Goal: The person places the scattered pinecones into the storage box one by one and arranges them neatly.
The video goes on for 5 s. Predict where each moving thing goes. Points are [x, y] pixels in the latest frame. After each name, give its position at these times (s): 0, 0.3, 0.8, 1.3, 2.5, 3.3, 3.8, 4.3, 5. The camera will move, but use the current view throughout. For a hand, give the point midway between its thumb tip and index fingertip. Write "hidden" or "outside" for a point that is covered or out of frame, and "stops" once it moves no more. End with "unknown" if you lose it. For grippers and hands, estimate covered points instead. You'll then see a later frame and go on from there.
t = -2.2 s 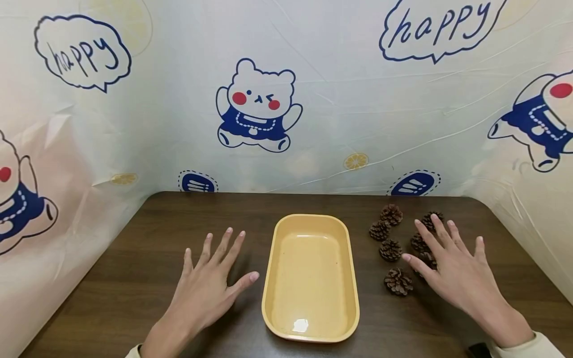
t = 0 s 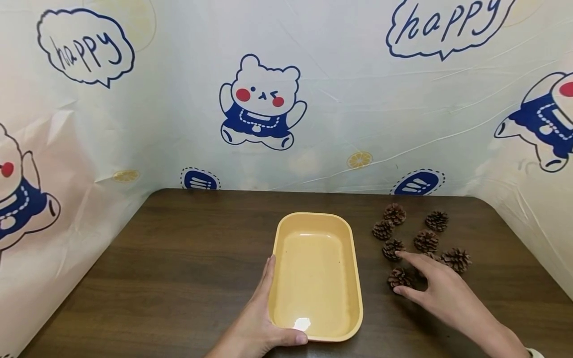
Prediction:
small brown pinecone: [399, 280] [399, 280] [399, 280] [400, 280] [393, 267] [368, 249] [345, 241] [324, 236] [306, 235]
right hand: [386, 272] [387, 275] [390, 277] [393, 278] [383, 268] [359, 250] [335, 242] [315, 236] [297, 234]

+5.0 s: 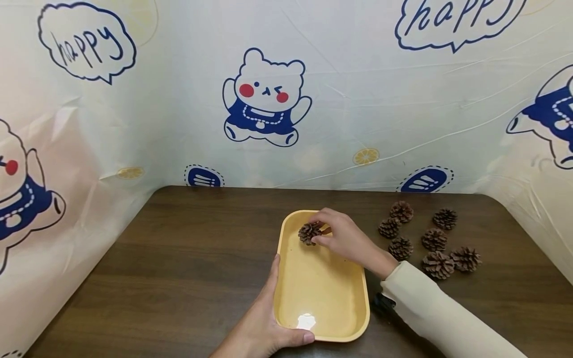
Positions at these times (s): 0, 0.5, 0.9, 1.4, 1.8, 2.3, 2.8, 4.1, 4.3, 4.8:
small brown pinecone: [311, 234] [304, 234] [304, 234] [303, 235] [302, 237] stops
right hand: [302, 232] [295, 232] [295, 232] [293, 232] [293, 233] [291, 234] [290, 234] [295, 230] [298, 228] [316, 226]

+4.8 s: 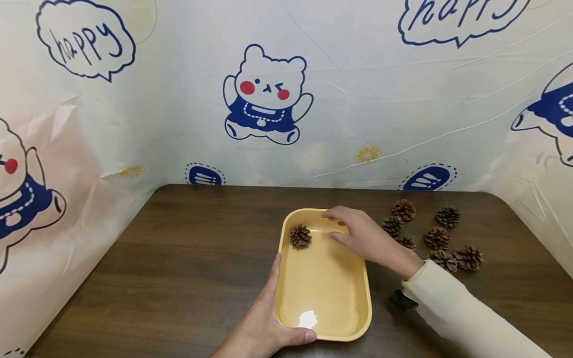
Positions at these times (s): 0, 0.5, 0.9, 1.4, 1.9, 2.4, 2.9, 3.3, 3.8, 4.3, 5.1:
small dark brown pinecone: [406, 244] [406, 244] [406, 244] [406, 244] [406, 244] [406, 244] [406, 244] [402, 246] [402, 246] [402, 246] [394, 234]
right hand: [318, 225] [341, 224] [357, 225] [373, 228] [384, 231] [387, 233] [390, 239] [395, 243] [397, 243] [396, 243] [384, 234]

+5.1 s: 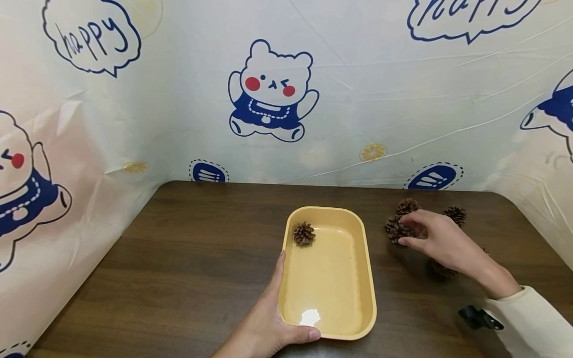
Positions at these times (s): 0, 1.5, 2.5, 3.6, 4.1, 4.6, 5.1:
small dark brown pinecone: [400, 233] [357, 221] [337, 224] [335, 228] stops
right hand: [389, 233] [347, 218] [328, 222] [327, 225] [325, 228] stops

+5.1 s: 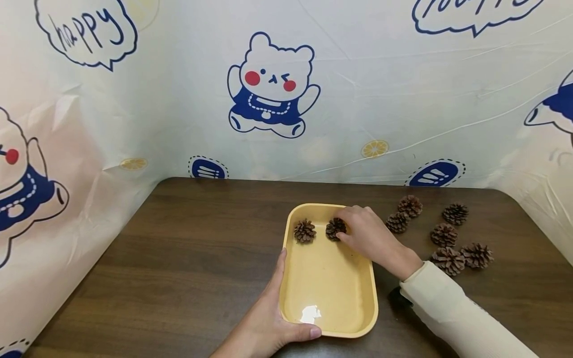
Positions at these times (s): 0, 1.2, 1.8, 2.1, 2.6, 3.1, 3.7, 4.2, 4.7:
right hand: [328, 227] [327, 229] [327, 228] [327, 227] [339, 226] [371, 231] [410, 242] [426, 250] [434, 255]

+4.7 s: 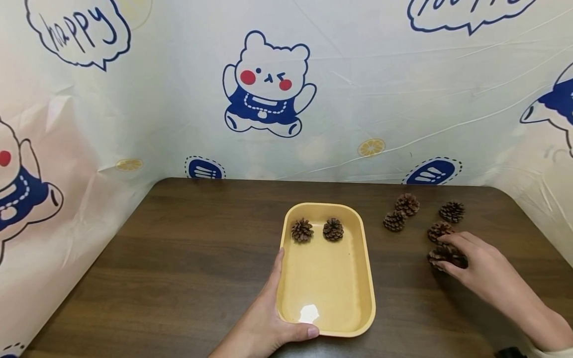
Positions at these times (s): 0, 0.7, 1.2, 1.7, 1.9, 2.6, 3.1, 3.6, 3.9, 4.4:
large brown pinecone: [444, 259] [444, 258] [444, 258] [442, 257] [440, 254] [421, 246] [394, 240] [364, 239] [346, 241] [328, 242]
right hand: [431, 254] [438, 257] [438, 256] [435, 256] [431, 254] [411, 247] [382, 239] [353, 239] [337, 241] [317, 243]

